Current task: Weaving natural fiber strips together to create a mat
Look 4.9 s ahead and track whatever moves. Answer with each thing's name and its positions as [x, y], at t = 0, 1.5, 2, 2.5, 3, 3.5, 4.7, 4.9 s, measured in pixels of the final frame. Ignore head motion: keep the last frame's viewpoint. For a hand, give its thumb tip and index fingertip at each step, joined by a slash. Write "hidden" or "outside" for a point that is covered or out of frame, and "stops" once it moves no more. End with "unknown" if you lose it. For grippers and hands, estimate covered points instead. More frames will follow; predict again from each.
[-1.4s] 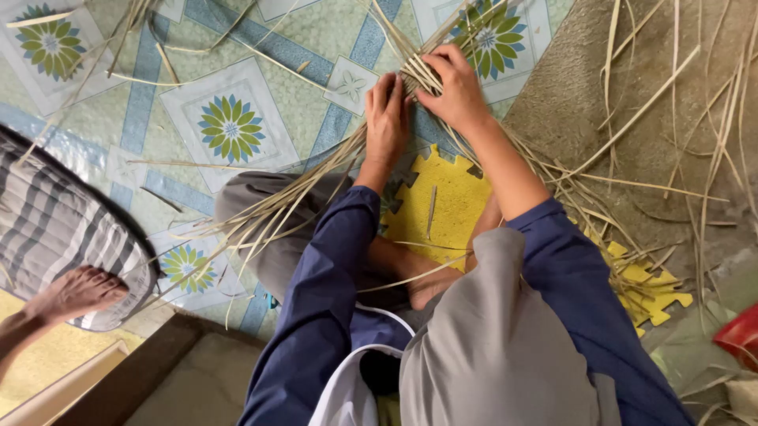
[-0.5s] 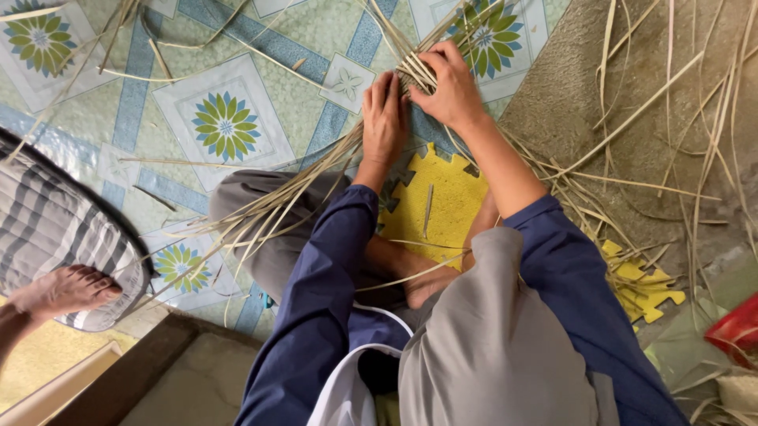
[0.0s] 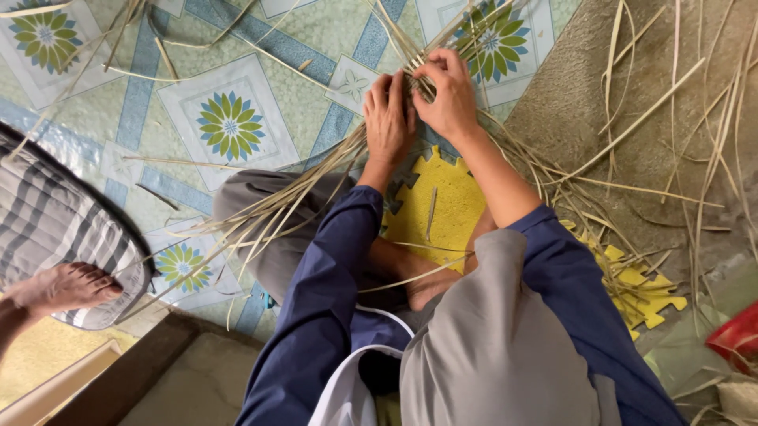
left hand: [411, 104]/[399, 69] [420, 102]/[400, 73] [420, 98]/[408, 78] [423, 93]/[421, 91] [421, 94]/[417, 86] [419, 87]/[424, 69] [431, 100]/[432, 69] [433, 100]/[428, 68]
right hand: [417, 88]/[417, 79] [427, 110]/[446, 77] [450, 91]/[438, 78] [441, 72]/[437, 76] [443, 73]/[441, 76] [436, 116]/[434, 90] [427, 120]/[431, 90] [457, 64]/[451, 55]

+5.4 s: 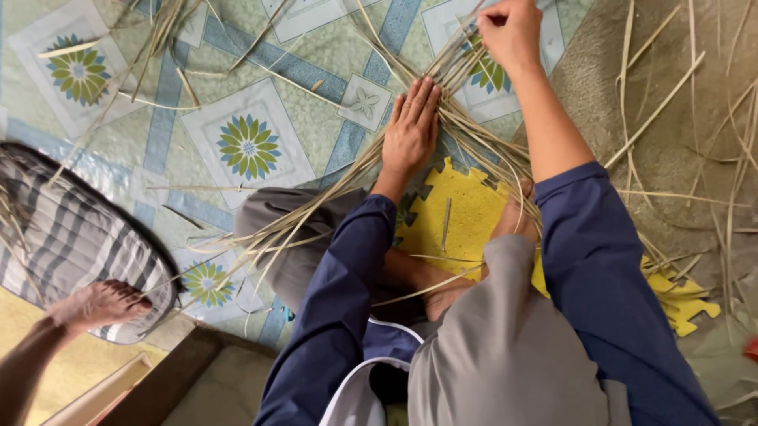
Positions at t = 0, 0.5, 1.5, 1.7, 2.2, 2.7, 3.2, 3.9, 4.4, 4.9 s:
woven bundle of fiber strips: [436, 95] [435, 94] [430, 97] [430, 99] [415, 91] [433, 92] stops
long single fiber strip: hidden hidden hidden hidden hidden hidden hidden [745, 197] [533, 208] [503, 155]
left hand: [439, 115]/[436, 84] [438, 114]/[436, 83] [437, 98]/[414, 64] [427, 94]/[429, 75] [348, 181]/[351, 178] [309, 376]/[377, 310] [400, 254]/[398, 221] [365, 229]/[366, 210] [509, 180]/[519, 190] [557, 206]/[553, 204]
right hand: [481, 20]/[479, 18] [474, 36]/[474, 33] [429, 74]/[432, 77] [434, 86]/[431, 79] [425, 79]/[425, 78] [524, 140]/[524, 127] [667, 242]/[676, 230] outside [561, 211]/[542, 204] [557, 248]/[564, 205]

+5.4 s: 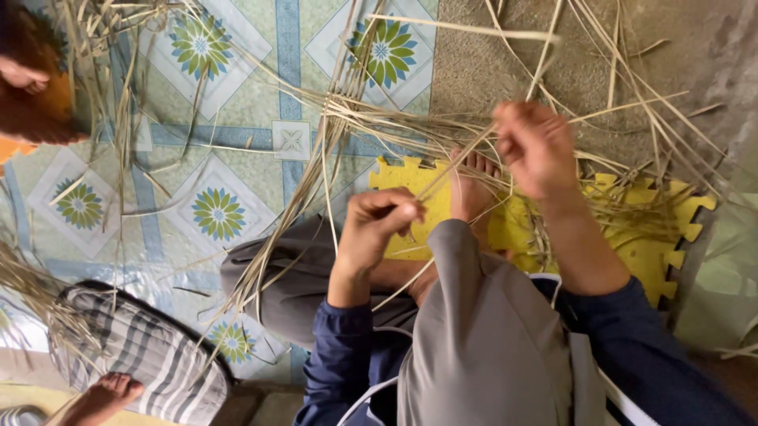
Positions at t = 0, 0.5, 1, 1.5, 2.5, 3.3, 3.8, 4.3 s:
long single fiber strip: [456, 162] [491, 131] [532, 151] [447, 198] [434, 149] [515, 138] [390, 172] [437, 119]
left hand: [418, 206]/[421, 209] [389, 222]/[385, 220] [398, 288]/[397, 284] [398, 211]/[387, 182] [437, 175]/[443, 182] [412, 237]/[419, 241] [262, 279]/[259, 275] [251, 228]/[247, 227]
right hand: [505, 111]/[509, 122] [611, 42]/[613, 37] [682, 5]/[685, 4] [481, 106]/[477, 102] [448, 125]/[446, 116] [592, 20]/[587, 5] unknown

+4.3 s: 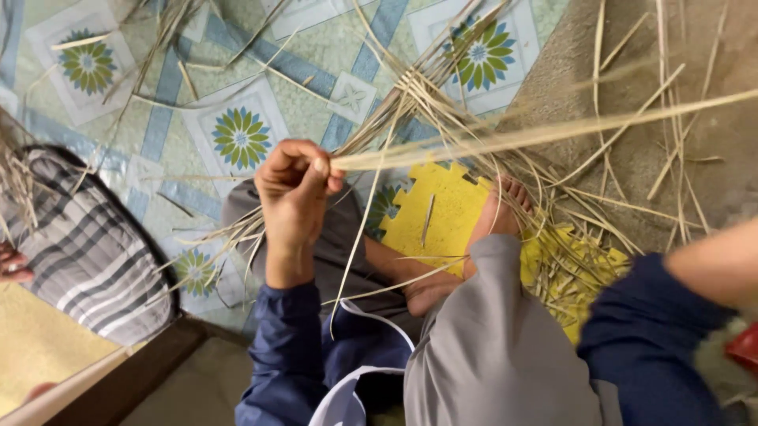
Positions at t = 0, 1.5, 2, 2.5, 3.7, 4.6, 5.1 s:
long single fiber strip: [545, 134] [582, 131] [637, 27] [426, 61] [467, 95] [475, 113] [464, 107]
left hand: [328, 155]/[325, 152] [551, 144]/[574, 120] unknown
right hand: outside/[723, 33] [654, 155]/[674, 146] [671, 76]/[665, 74] [465, 82]/[465, 82] [457, 92]/[454, 91] [440, 94]/[444, 98] [438, 83]/[441, 95]

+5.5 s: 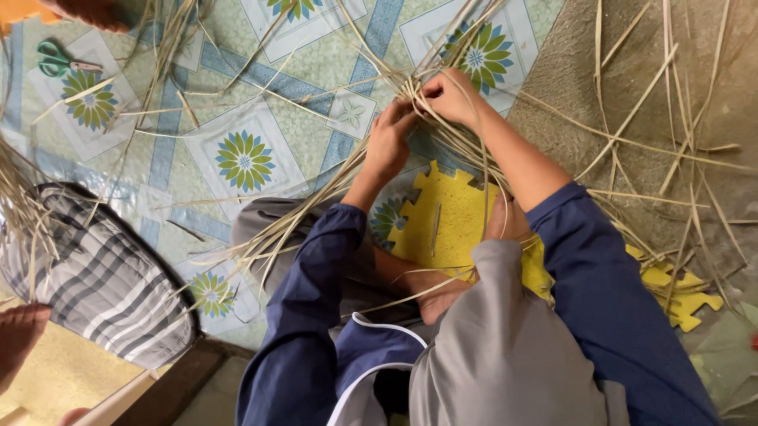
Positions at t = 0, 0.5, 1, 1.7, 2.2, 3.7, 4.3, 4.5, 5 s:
woven bundle of fiber strips: [413, 93] [411, 93] [413, 95] [411, 90] [426, 95] [426, 95] [435, 98] stops
long single fiber strip: [471, 106] [473, 112] [472, 109] [274, 189] hidden [419, 64] [422, 73] [428, 78] [430, 89]
left hand: [408, 128]/[425, 111] [417, 110]/[403, 127] [408, 111]/[406, 109] [154, 279]/[148, 275] [394, 96]/[403, 109] [407, 40]/[406, 47] [406, 47]/[405, 56] [422, 67]/[421, 68] [427, 69]/[424, 76]
right hand: [416, 102]/[421, 104] [425, 104]/[423, 101] [419, 109]/[406, 94] [415, 104]/[404, 93] [432, 117]/[449, 97] [474, 108]/[474, 103] [456, 98]/[449, 94] [456, 100]/[449, 94] [448, 111]/[447, 96]

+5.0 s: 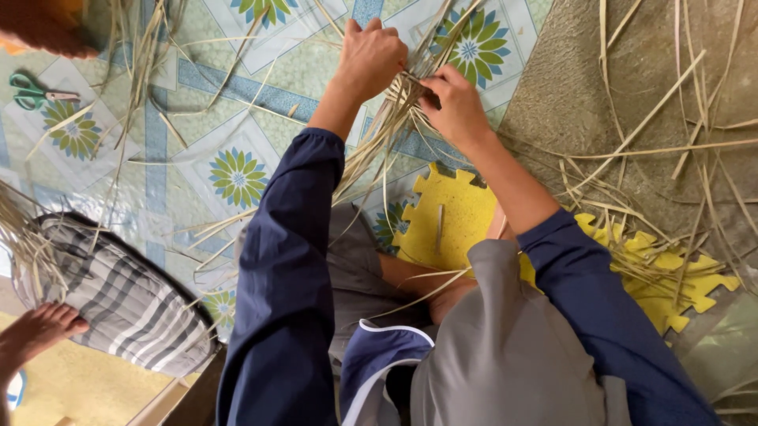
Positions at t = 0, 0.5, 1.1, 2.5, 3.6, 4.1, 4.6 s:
long single fiber strip: [405, 76] [399, 98] [398, 122] [430, 125] [420, 126] [404, 128] [429, 127]
left hand: [400, 55]/[398, 63] [401, 70]/[405, 74] [409, 79]/[408, 81] [417, 69]/[413, 71] [410, 77]/[417, 76] [407, 80]/[414, 79] [413, 77]/[413, 81]
right hand: [425, 98]/[422, 83] [426, 88]/[422, 84] [420, 89]/[420, 83] [424, 80]/[427, 82] [420, 91]/[418, 83] stops

